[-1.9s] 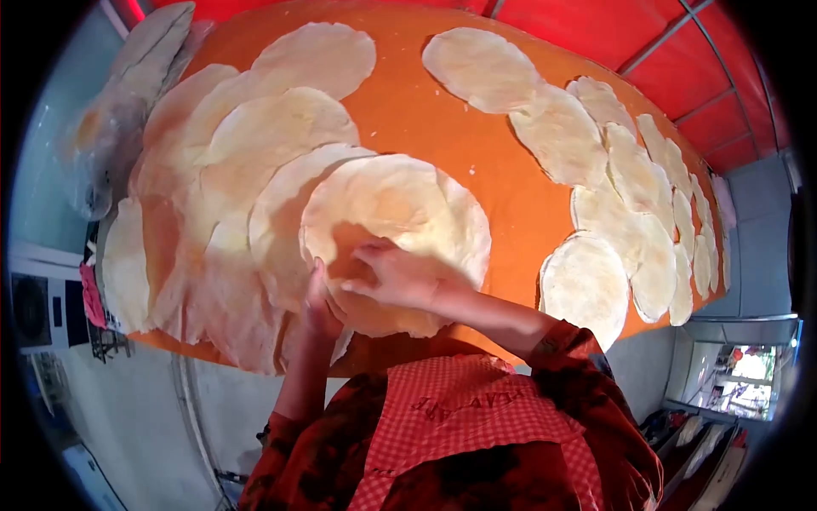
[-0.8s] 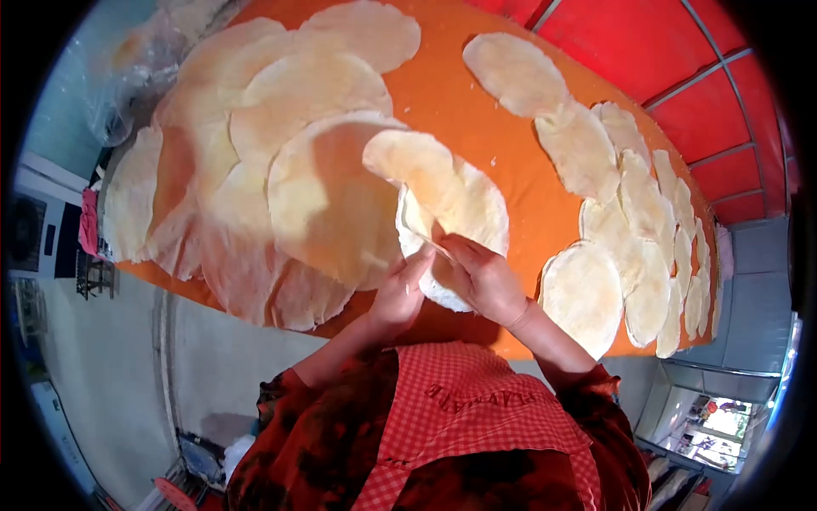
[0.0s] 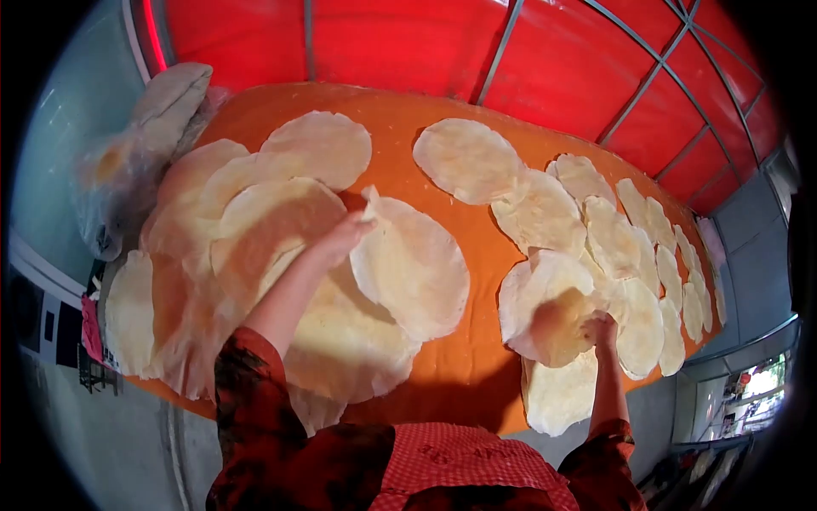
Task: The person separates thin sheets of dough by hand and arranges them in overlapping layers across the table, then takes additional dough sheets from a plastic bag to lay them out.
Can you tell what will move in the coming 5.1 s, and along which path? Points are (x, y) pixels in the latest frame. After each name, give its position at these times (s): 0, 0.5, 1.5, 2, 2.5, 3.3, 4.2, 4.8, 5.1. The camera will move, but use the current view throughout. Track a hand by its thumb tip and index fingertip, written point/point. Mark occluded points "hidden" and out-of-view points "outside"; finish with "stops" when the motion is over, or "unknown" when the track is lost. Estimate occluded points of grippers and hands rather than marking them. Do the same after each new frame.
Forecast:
thin round dough sheet: (411, 266) (361, 218) (354, 221) (354, 221) (354, 221) (354, 221) hidden hidden hidden
thin round dough sheet: (551, 307) (547, 287) (386, 131) stops
thin round dough sheet: hidden hidden hidden hidden (467, 258) (430, 185) stops
thin round dough sheet: (467, 161) (467, 161) (485, 157) (526, 178) (522, 233) (540, 214) (501, 319) stops
thin round dough sheet: hidden hidden hidden hidden hidden hidden hidden (546, 362) (450, 376)
thin round dough sheet: (559, 390) (559, 390) (559, 390) (559, 390) (559, 390) (559, 390) (589, 379) (613, 380) (580, 367)
left hand: (375, 221)/(378, 219) (317, 209)/(314, 197) (473, 316)/(475, 310) (455, 265)/(463, 265) (486, 266)/(482, 256) (323, 221)/(321, 213) (503, 392)/(502, 383) (551, 375)/(550, 366) (398, 396)/(393, 378)
right hand: (597, 316)/(593, 312) (591, 262)/(587, 252) (476, 197)/(475, 184) (559, 224)/(553, 215) (501, 269)/(501, 259) (555, 233)/(550, 222) (532, 396)/(542, 381) (615, 378)/(614, 377) (626, 358)/(626, 361)

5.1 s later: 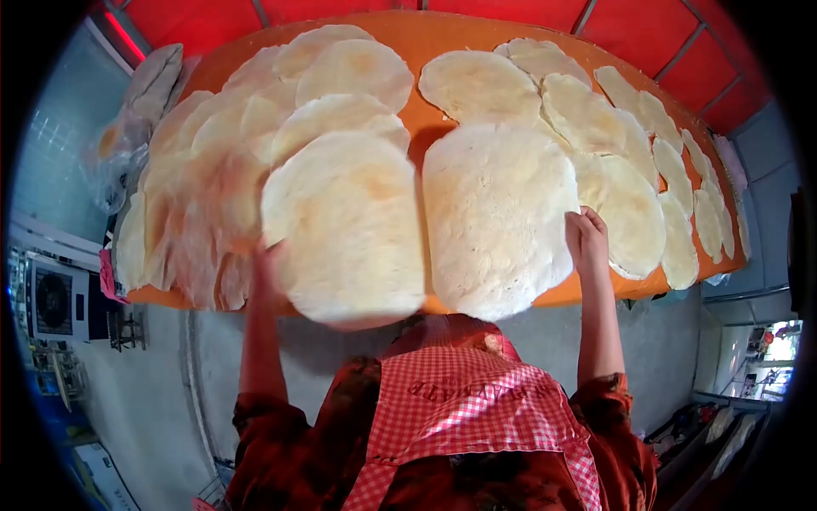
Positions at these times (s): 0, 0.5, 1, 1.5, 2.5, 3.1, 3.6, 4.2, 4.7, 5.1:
thin round dough sheet: (345, 227) (324, 242) (340, 274) hidden hidden hidden hidden hidden hidden hidden
thin round dough sheet: (498, 217) (456, 107) (365, 181) (383, 168) stops
thin round dough sheet: hidden hidden hidden hidden (460, 67) (368, 84) hidden hidden hidden hidden
thin round dough sheet: (480, 87) (480, 87) (480, 87) (482, 87) (482, 47) (424, 37) (402, 106) stops
thin round dough sheet: (545, 160) (545, 160) (545, 160) (545, 160) (545, 160) (545, 160) (545, 160) (550, 161) (563, 159) (563, 156)
left hand: (286, 241)/(286, 227) (253, 270)/(235, 258) (279, 243)/(263, 230) (433, 168)/(428, 156) (454, 44)/(456, 38) (331, 74)/(327, 74) (299, 140)/(296, 134) (514, 177)/(514, 179) (536, 163)/(538, 164) (534, 172)/(535, 169)
right hand: (576, 216)/(574, 218) (454, 112)/(452, 97) (367, 180)/(365, 176) (449, 106)/(455, 98) (479, 61)/(479, 54) (440, 45)/(439, 44) (518, 114)/(521, 110) (537, 200)/(543, 182) (554, 181)/(555, 175) (554, 179)/(553, 179)

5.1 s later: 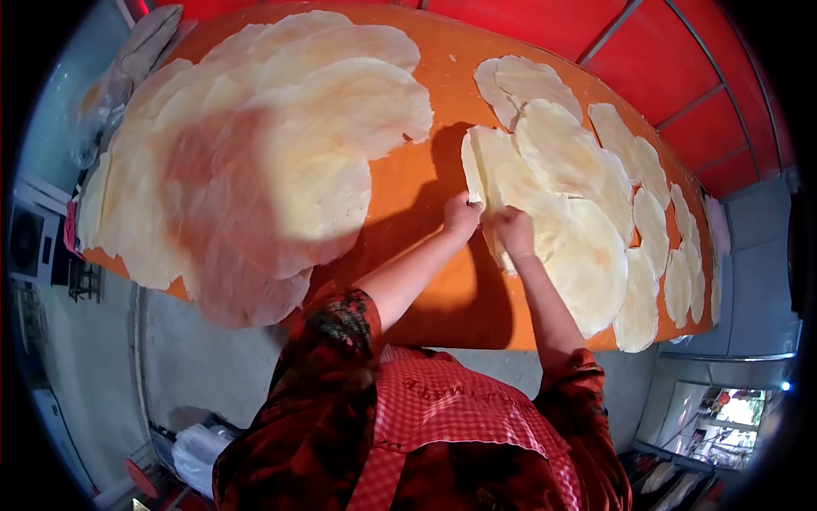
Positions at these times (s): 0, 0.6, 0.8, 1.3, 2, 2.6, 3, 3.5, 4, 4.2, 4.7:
thin round dough sheet: (479, 172) (359, 244) (355, 244) hidden hidden hidden hidden hidden hidden hidden hidden
thin round dough sheet: (521, 192) (497, 213) (527, 165) (355, 248) (354, 242) (354, 242) (354, 242) hidden hidden hidden hidden
left hand: (480, 205)/(482, 201) (288, 249)/(293, 246) (279, 251)/(279, 250) (262, 253)/(255, 242) (522, 271)/(518, 264) (558, 269)/(555, 267) (517, 225)/(515, 221) (506, 138)/(507, 145) (504, 138)/(508, 145) (507, 136)/(511, 145) (510, 135)/(518, 140)
right hand: (499, 218)/(499, 216) (566, 188)/(561, 183) (563, 104)/(561, 100) (362, 205)/(360, 187) (550, 282)/(564, 265) (581, 253)/(586, 243) (535, 168)/(541, 153) (523, 152)/(528, 130) (520, 146)/(519, 145) (538, 146)/(536, 147) (522, 140)/(521, 133)

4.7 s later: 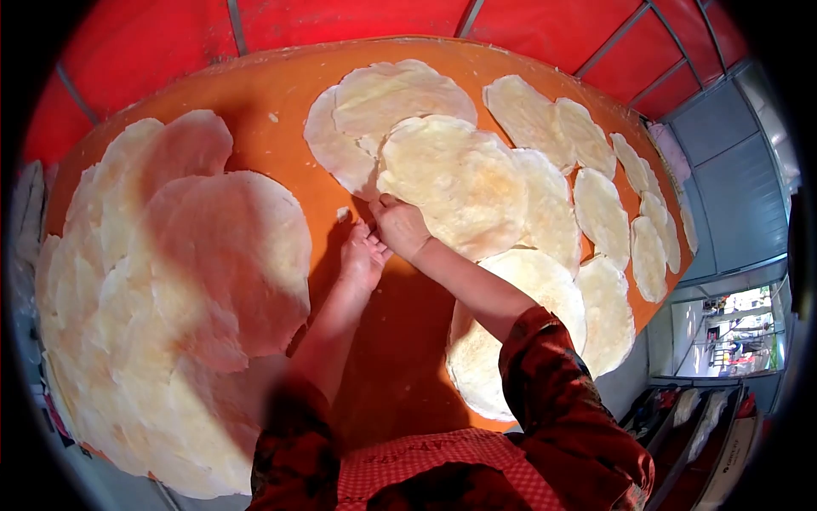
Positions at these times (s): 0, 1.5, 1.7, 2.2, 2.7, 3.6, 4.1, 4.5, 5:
thin round dough sheet: hidden (307, 168) (256, 166) (249, 163) (240, 158) hidden hidden hidden hidden
thin round dough sheet: (452, 185) (445, 166) (435, 181) (277, 212) (285, 307) stops
wrinkled round dough sheet: (402, 98) (402, 98) (402, 98) (402, 98) (404, 117) (329, 146) (330, 135) stops
left hand: (363, 220)/(378, 218) (239, 151)/(240, 151) (184, 175)/(186, 177) (160, 199)/(153, 194) (247, 221)/(247, 214) (319, 335)/(317, 317) (436, 400)/(434, 385) (481, 400)/(491, 391) (497, 394)/(511, 378)
right hand: (382, 219)/(378, 209) (519, 168)/(513, 159) (511, 177)/(507, 170) (307, 325)/(288, 304) (378, 159)/(383, 136) (341, 233)/(337, 202) (509, 408)/(519, 393) (506, 429)/(520, 408) (519, 421)/(531, 391)

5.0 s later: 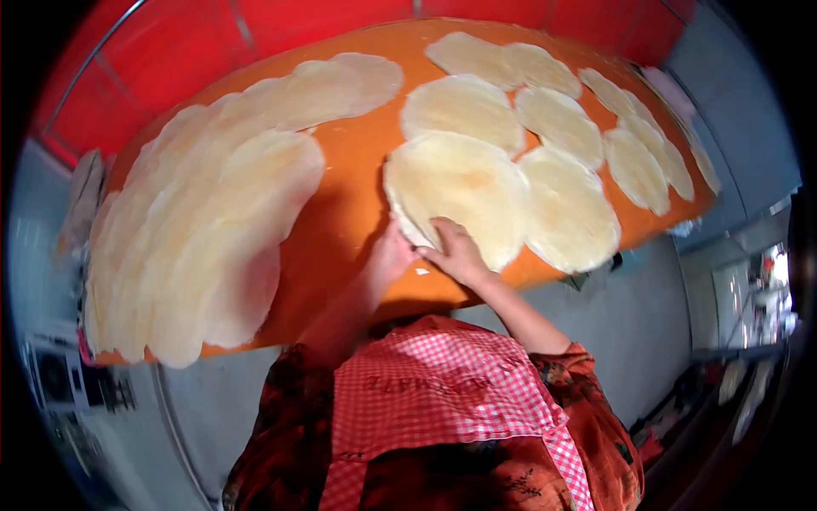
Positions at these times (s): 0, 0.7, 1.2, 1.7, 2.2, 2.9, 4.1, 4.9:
thin round dough sheet: (406, 217) (321, 230) (295, 264) hidden hidden hidden hidden hidden
thin round dough sheet: (460, 201) (442, 171) (339, 113) (296, 269) (297, 267) (297, 267) hidden hidden
thin round dough sheet: hidden hidden hidden hidden hidden hidden (312, 160) (290, 143)
thin round dough sheet: hidden hidden hidden hidden hidden hidden (411, 138) (435, 151)
thin round dough sheet: (462, 111) (462, 111) (462, 111) (462, 111) (464, 123) (465, 166) (486, 116) (589, 107)
left hand: (393, 213)/(416, 209) (260, 250)/(263, 246) (235, 303)/(229, 297) (243, 311)/(231, 299) (223, 298)/(210, 287) (416, 171)/(432, 167) (323, 133)/(330, 138) (376, 118)/(373, 111)
right hand: (425, 250)/(436, 221) (456, 170)/(447, 166) (297, 111)/(297, 107) (292, 230)/(280, 206) (457, 163)/(455, 147) (493, 209)/(481, 197) (508, 98)/(500, 97) (612, 96)/(606, 94)

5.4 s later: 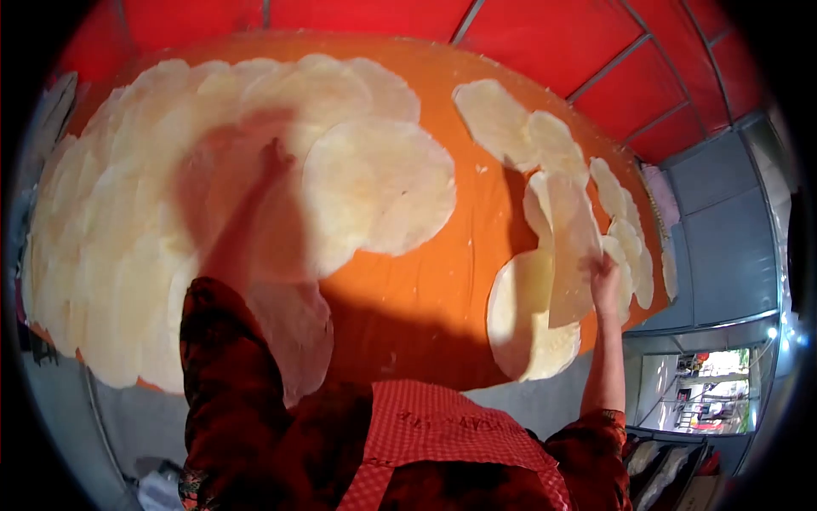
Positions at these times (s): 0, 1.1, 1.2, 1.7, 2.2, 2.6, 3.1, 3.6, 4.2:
translucent round dough sheet: (389, 95) (389, 95) (389, 95) (389, 85) (427, 9) (395, 44) (369, 105) stops
thin round dough sheet: (568, 249) (315, 305) stops
thin round dough sheet: (495, 123) (495, 123) (495, 123) (495, 123) (495, 123) (495, 123) (495, 123) (503, 124) (491, 147)
left hand: (285, 154)/(276, 143) (332, 359)/(322, 343) (337, 357)/(325, 341) (336, 350)/(322, 336) (337, 358)/(323, 344) (336, 354)/(323, 343) (339, 360)/(325, 341) (352, 337)/(348, 323) (448, 136)/(455, 149)
right hand: (593, 263)/(590, 253) (429, 145)/(429, 145) (434, 127)/(436, 129) (412, 92)/(414, 92) outside (451, 20)/(450, 19) (501, 196)/(505, 187) (506, 177)/(507, 168) (514, 186)/(512, 174)

